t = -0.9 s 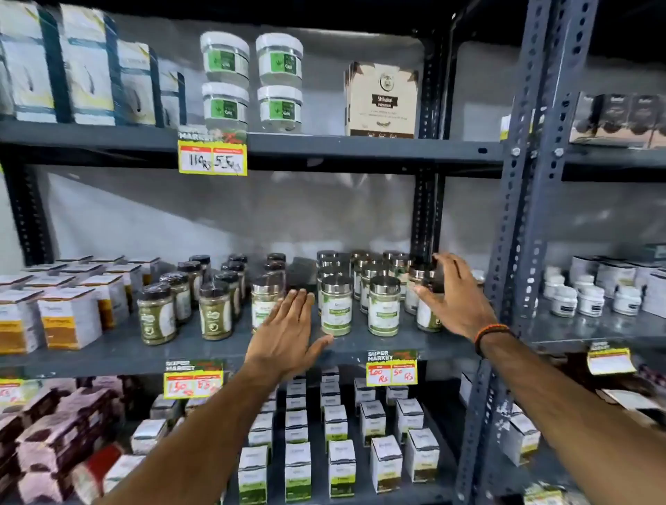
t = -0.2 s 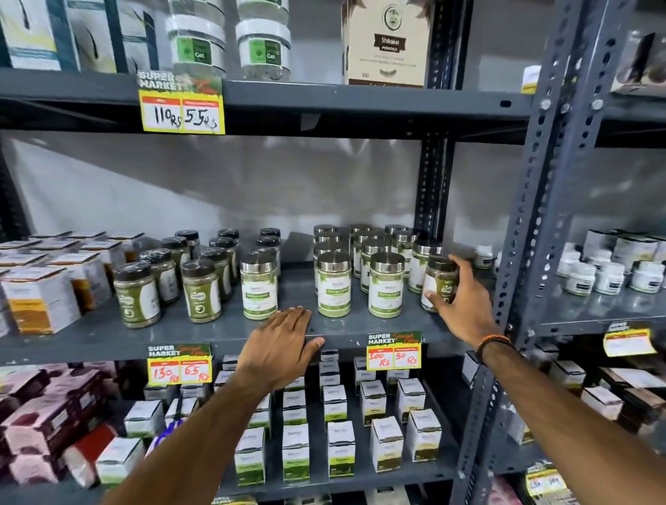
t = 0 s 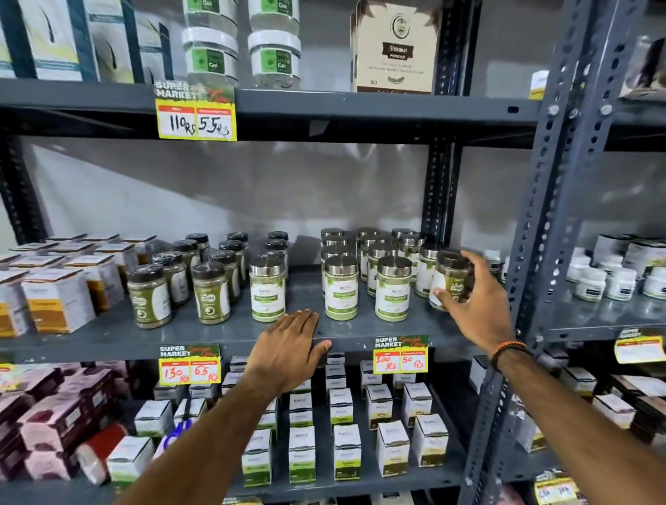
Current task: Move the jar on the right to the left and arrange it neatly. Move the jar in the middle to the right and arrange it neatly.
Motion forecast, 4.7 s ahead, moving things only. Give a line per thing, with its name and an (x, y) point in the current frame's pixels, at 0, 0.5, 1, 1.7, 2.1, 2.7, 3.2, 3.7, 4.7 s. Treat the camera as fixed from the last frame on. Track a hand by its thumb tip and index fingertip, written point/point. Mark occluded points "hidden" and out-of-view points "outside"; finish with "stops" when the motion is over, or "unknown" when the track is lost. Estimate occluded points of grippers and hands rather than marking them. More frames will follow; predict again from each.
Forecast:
olive-green jar with dark lid: (450, 280) (357, 260) (227, 298) (229, 302) stops
white-and-green jar with silver lid: (267, 288) (267, 288) (267, 288) (267, 288) (267, 288) (267, 286) (274, 277) (382, 237) (450, 294)
left hand: (326, 339)/(313, 312) (281, 302)/(273, 270) (109, 323)/(90, 292) (135, 338)/(125, 320) (135, 338)/(125, 320) (136, 338)/(125, 319) (127, 329)/(111, 308) (259, 273)/(238, 241) (336, 333)/(313, 308)
right hand: (435, 294)/(462, 254) (345, 274)/(369, 221) (215, 314)/(236, 258) (210, 333)/(247, 281) (216, 334)/(245, 306) (255, 312)/(270, 258) (268, 300)/(282, 246) (369, 263)/(396, 196) (438, 316)/(480, 269)

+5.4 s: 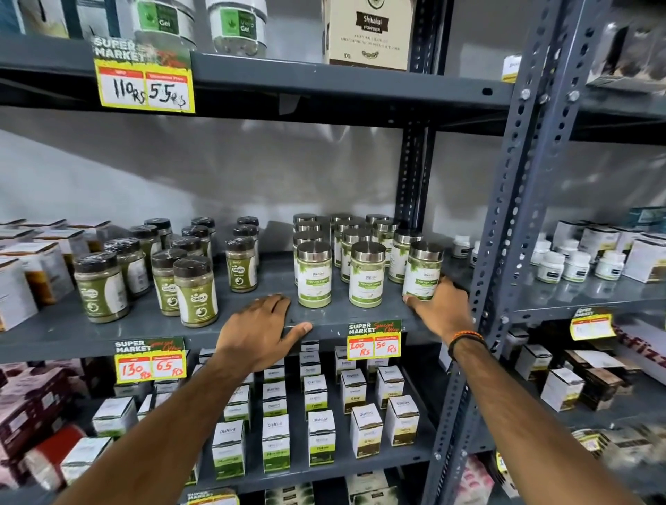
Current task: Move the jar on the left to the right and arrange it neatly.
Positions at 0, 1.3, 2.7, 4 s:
olive-green jar with dark lid: (196, 292) (196, 292) (205, 289) (238, 280)
left hand: (309, 321)/(285, 300) (312, 302)/(287, 262) (90, 329)/(76, 313) (88, 329)/(77, 312)
right hand: (405, 299)/(427, 289) (386, 273)/(416, 244) (188, 320)/(216, 286) (222, 309)/(242, 298)

